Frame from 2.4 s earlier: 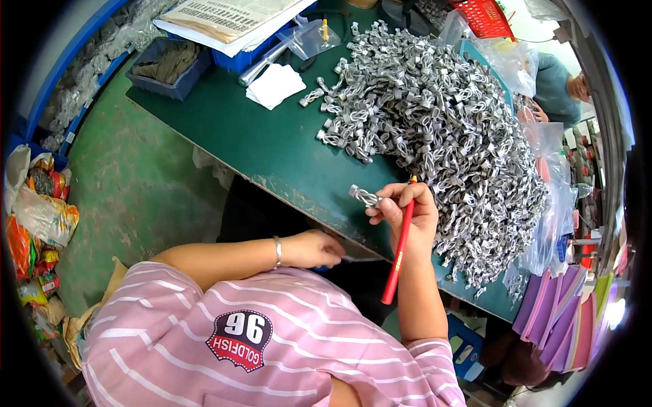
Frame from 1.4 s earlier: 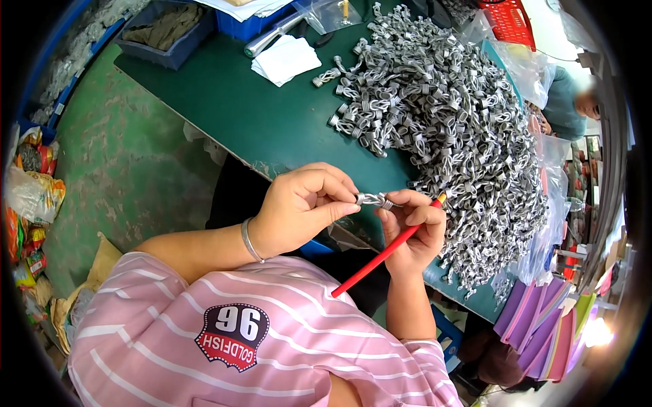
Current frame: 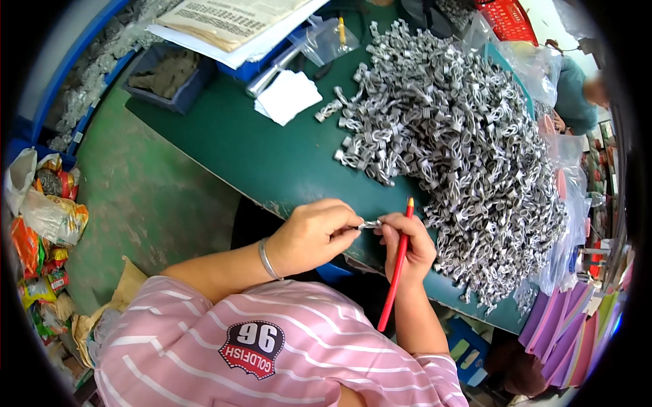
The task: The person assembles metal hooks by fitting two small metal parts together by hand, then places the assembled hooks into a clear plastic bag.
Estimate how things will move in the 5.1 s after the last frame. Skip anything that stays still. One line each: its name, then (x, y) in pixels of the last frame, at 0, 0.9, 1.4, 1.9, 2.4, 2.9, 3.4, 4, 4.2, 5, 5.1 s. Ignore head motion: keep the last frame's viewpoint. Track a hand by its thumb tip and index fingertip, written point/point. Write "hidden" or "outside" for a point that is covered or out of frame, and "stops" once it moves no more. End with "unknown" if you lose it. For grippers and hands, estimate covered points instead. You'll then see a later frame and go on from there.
red pencil: (398, 267) (464, 289) hidden hidden hidden hidden hidden hidden hidden hidden hidden
knot-shaped metal part: (370, 224) (345, 189) (334, 186) (339, 191) (342, 191) (336, 184) (337, 184) (339, 186) (337, 185) (332, 182) (331, 182)
left hand: (354, 229)/(356, 222) (338, 196)/(338, 191) (332, 194)/(329, 188) (333, 196)/(330, 190) (332, 200)/(331, 194) (329, 192)/(331, 185) (332, 192)/(332, 185) (337, 193)/(336, 187) (335, 193)/(334, 187) (328, 189)/(327, 183) (327, 188)/(326, 182)
right hand: (383, 225)/(387, 221) (454, 251)/(435, 228) unknown

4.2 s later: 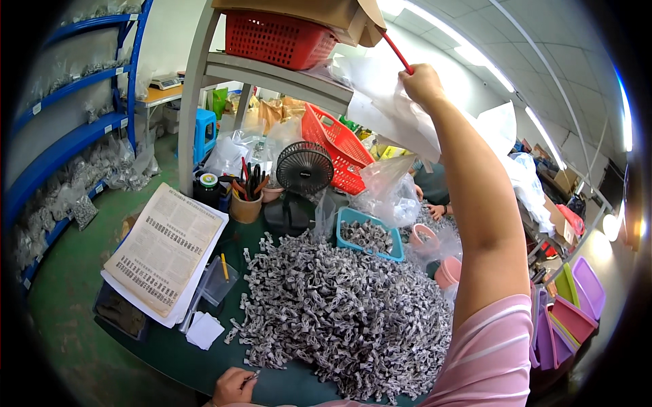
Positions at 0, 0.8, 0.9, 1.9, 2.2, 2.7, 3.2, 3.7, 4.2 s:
red pencil: (400, 57) (356, 91) (421, 62) (522, 153) (529, 161) (552, 165) (535, 213) (482, 298) (355, 398)
large white sheet: (407, 117) (449, 129) (440, 136) (457, 153) (481, 182) (460, 150) stops
knot-shaped metal part: (254, 375) (250, 374) (250, 374) (244, 372) (240, 373) (245, 372) (251, 367) (257, 362) (253, 373)
left hand: (254, 380)/(252, 377) (249, 379)/(248, 376) (248, 378)/(247, 375) (244, 377)/(243, 374) (238, 378)/(238, 374) (244, 378)/(243, 374) (254, 368)/(256, 349) (265, 363)/(257, 358) (251, 357)/(262, 343)
right hand: (400, 75)/(403, 78) (381, 98)/(379, 94) (438, 84)/(431, 74) (521, 168)/(522, 156) (525, 162)/(525, 157) (541, 165)/(537, 167) (374, 270)/(374, 254) (347, 305)/(342, 290) (322, 376)/(320, 363)

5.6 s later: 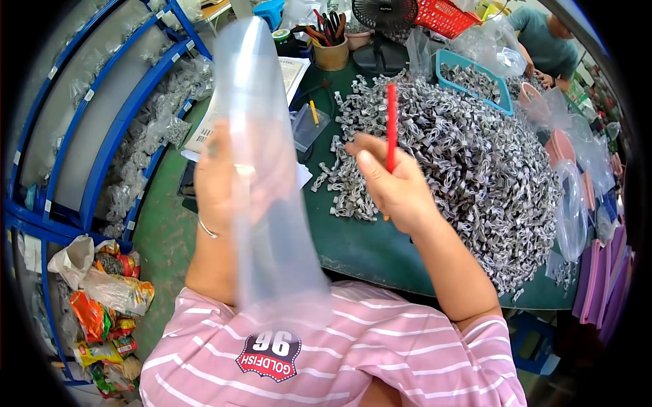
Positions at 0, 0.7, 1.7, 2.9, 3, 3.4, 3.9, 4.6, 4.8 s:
red pencil: (391, 148) (390, 139) (357, 21) (481, 154) (486, 151) (371, 243) (370, 255) hidden (546, 337)
clear plastic bag: (265, 178) (387, 116) (327, 105) (328, 209) (348, 208) (295, 195) (292, 192) (352, 62) (343, 86)
knot-shaped metal part: (213, 151) (239, 164) hidden hidden hidden hidden hidden hidden hidden
left hand: (223, 119)/(244, 156) (268, 154)/(277, 141) (316, 49)/(307, 19) (228, 190)/(260, 218) (313, 261)/(311, 171) (262, 161)/(303, 175) (237, 182)/(213, 154) (337, 96)/(329, 84) (331, 136)/(338, 110)
right hand: (357, 154)/(353, 151) (340, 171)/(376, 156) (328, 39)/(332, 53) (463, 162)/(439, 177) (460, 154)/(436, 167) (377, 221)/(363, 195) (393, 235)/(395, 230) (601, 214)/(593, 225) unknown

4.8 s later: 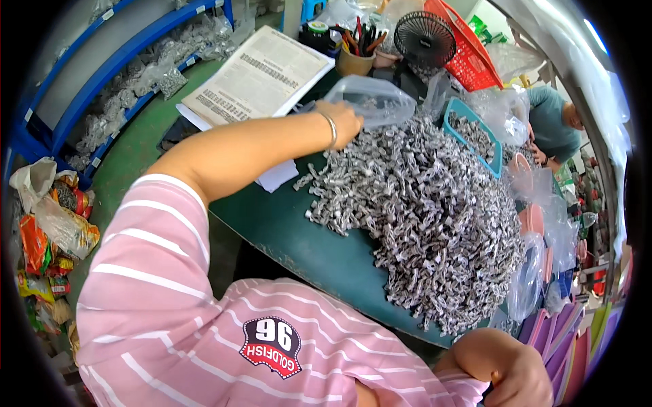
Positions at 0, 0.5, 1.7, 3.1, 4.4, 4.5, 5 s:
red pencil: (496, 379) hidden (388, 285) (364, 290) (371, 286) stops
clear plastic bag: (369, 102) (369, 120) stops
knot-shaped metal part: hidden hidden (348, 252) (327, 266) (316, 248) stops
left hand: (336, 142)/(351, 121) (327, 195)/(325, 189) (331, 250)/(338, 239) (338, 252)/(344, 255) (329, 262)/(332, 251) stops
right hand: outside outside (376, 257)/(372, 251) (343, 272)/(354, 266) (350, 266)/(359, 261) (348, 267)/(357, 261) (347, 269)/(367, 258)

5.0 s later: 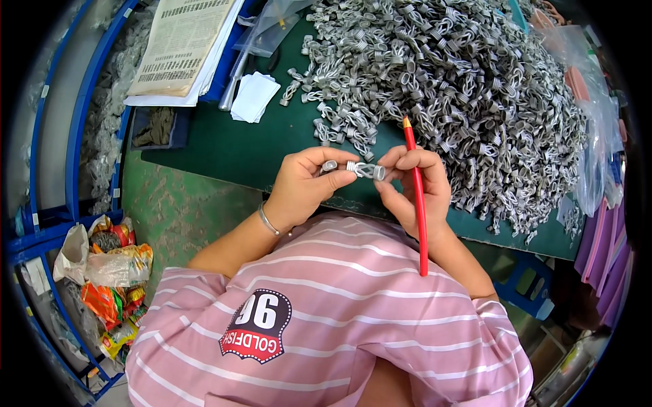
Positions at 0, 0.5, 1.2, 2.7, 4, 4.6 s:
red pencil: (419, 193) (421, 198) (396, 190) (458, 189) (403, 189) (423, 186)
knot-shaped metal part: (328, 167) (284, 158) (321, 152) hidden hidden hidden
knot-shaped metal part: (366, 170) (293, 164) (325, 180) hidden hidden hidden
knot-shaped metal part: hidden (361, 149) (349, 162) (413, 160) (354, 172) (364, 171)
left hand: (351, 176)/(355, 160) (301, 131)/(306, 128) (343, 156)/(343, 145) (343, 165)/(343, 154) (344, 166)/(348, 162) (349, 178)/(352, 165)
right hand: (378, 183)/(398, 162) (388, 175)/(394, 174) (364, 172)/(370, 162) (426, 161)/(449, 159) (368, 175)/(377, 164) (390, 168)/(395, 159)

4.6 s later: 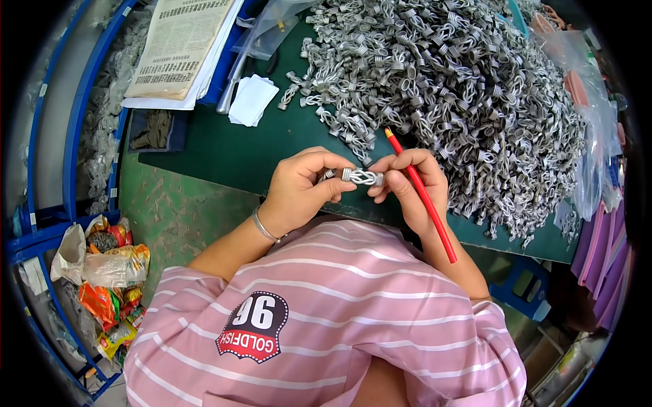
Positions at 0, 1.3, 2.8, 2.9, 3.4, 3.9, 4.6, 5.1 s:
red pencil: (422, 193) (386, 185) (404, 201) (409, 187) (397, 182) (407, 190) (408, 196) (404, 176)
knot-shaped metal part: (363, 177) (308, 187) hidden hidden hidden hidden hidden hidden
knot-shaped metal part: hidden (361, 152) (338, 185) (320, 191) hidden hidden hidden hidden
knot-shaped metal part: hidden hidden hidden hidden (354, 162) (353, 178) (362, 176) (310, 184)
left hand: (348, 184)/(351, 171) (318, 150)/(316, 153) (340, 172)/(353, 167) (332, 165)/(342, 164) (339, 172)/(345, 168) (343, 186)/(345, 172) (341, 172)/(351, 172) (319, 156)/(334, 156)
right hand: (389, 174)/(395, 165) (370, 165)/(378, 161) (368, 185)/(384, 182) (379, 161)/(388, 161) (367, 164)/(372, 161) (374, 172)/(382, 163) (365, 185)/(392, 166) (384, 147)/(390, 144)

